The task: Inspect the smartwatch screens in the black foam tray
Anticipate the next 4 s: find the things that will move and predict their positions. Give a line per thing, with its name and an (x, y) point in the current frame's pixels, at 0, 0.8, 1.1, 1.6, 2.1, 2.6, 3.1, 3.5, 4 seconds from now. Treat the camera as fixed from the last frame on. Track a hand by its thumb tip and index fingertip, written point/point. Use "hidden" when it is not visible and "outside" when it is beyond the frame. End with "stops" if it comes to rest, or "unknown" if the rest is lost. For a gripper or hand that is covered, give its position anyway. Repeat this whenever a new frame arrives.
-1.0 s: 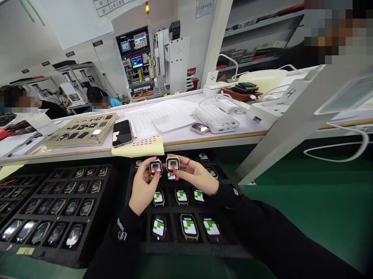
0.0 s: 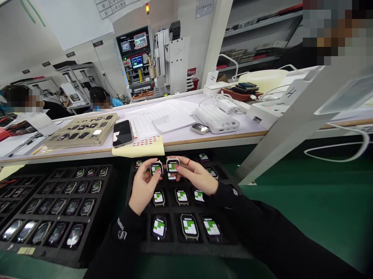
silver smartwatch: (156, 168) (137, 197) (131, 224) (134, 232) (132, 229) (134, 229) (135, 229) stops
silver smartwatch: (173, 165) (187, 176) (185, 179) (206, 198) (243, 232) hidden hidden hidden hidden
purple smartwatch: (212, 227) (212, 227) (212, 227) (212, 227) (212, 227) (212, 227) (215, 233) stops
left hand: (161, 169)/(156, 161) (142, 200)/(139, 185) (135, 219)/(135, 208) (130, 224)/(135, 216) (126, 222)/(132, 216) (129, 218)/(135, 218) (132, 217)/(138, 217) (137, 219)/(134, 216) (133, 218)/(138, 214)
right hand: (173, 167)/(167, 158) (190, 180)/(180, 160) (188, 181)/(178, 163) (209, 196)/(194, 180) (236, 221)/(233, 224) (215, 213)/(217, 226) (212, 212)/(213, 224) (211, 217)/(211, 227) (207, 214)/(208, 225)

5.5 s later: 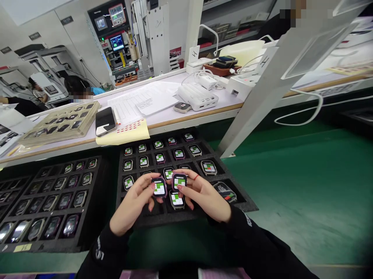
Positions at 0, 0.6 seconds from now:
purple smartwatch: (159, 188) (166, 185)
left hand: (157, 184)/(158, 177) (164, 188)/(166, 174)

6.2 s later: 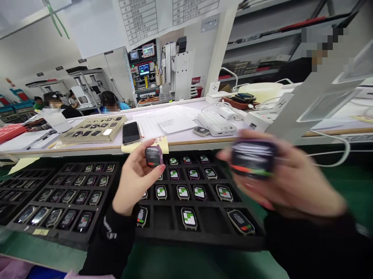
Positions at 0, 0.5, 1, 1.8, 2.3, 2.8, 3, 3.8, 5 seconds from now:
purple smartwatch: (153, 156) (169, 164) (173, 166) (168, 165) (167, 164) (167, 164) (166, 163) (163, 162) (168, 166)
purple smartwatch: (254, 158) (184, 162) (185, 164) (187, 163) (186, 163) (186, 160) (189, 158) (188, 159) (184, 162)
left hand: (163, 168)/(154, 144) (174, 168)/(170, 155) (176, 170)/(174, 158) (175, 170)/(168, 156) (174, 170)/(168, 156) (172, 169)/(168, 156) (172, 168)/(167, 155) (170, 167)/(164, 155) (171, 166)/(169, 158)
right hand: (242, 159)/(219, 139) (183, 168)/(178, 156) (185, 160)/(178, 158) (191, 155)/(179, 157) (187, 162)/(178, 157) (192, 158)/(182, 151) (195, 155)/(184, 152) (188, 164)/(182, 151) (182, 169)/(178, 157)

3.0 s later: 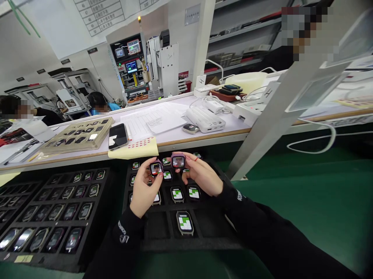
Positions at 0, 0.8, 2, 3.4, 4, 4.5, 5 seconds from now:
purple smartwatch: (156, 167) (153, 167) (158, 171) (159, 226) (156, 225) stops
purple smartwatch: (178, 161) (177, 162) (174, 166) (209, 223) hidden hidden (213, 223)
silver smartwatch: (185, 222) (185, 222) (185, 222) (185, 222) (185, 224) (185, 227) (180, 208)
left hand: (162, 173)/(155, 159) (159, 172)/(153, 159) (160, 171)/(158, 162) (163, 242)/(163, 216) (132, 194)/(134, 193) (130, 197)/(137, 196) (137, 187)/(138, 189)
right hand: (184, 157)/(174, 154) (177, 167)/(171, 153) (172, 174)/(168, 159) (214, 233)/(198, 213) (182, 213)/(186, 217) (186, 214)/(183, 218) (177, 198)/(173, 201)

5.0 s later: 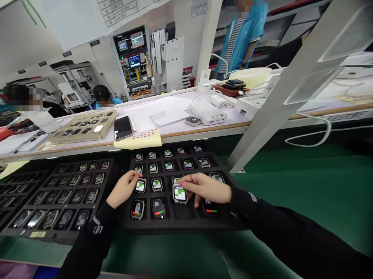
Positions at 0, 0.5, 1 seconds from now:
silver smartwatch: (180, 193) (174, 162) (178, 162)
silver smartwatch: (140, 185) (158, 156) (163, 160)
left hand: (141, 174)/(142, 177) (163, 158)/(157, 148) (162, 164)/(162, 153)
right hand: (178, 184)/(174, 187) (171, 162)/(169, 157) (173, 162)/(171, 158)

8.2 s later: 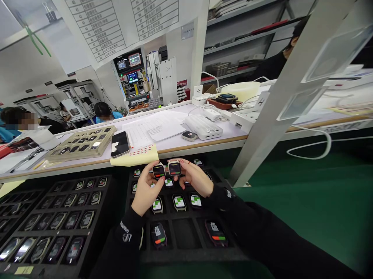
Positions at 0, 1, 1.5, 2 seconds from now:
right hand: (178, 161)/(170, 163) (173, 171)/(166, 161) stops

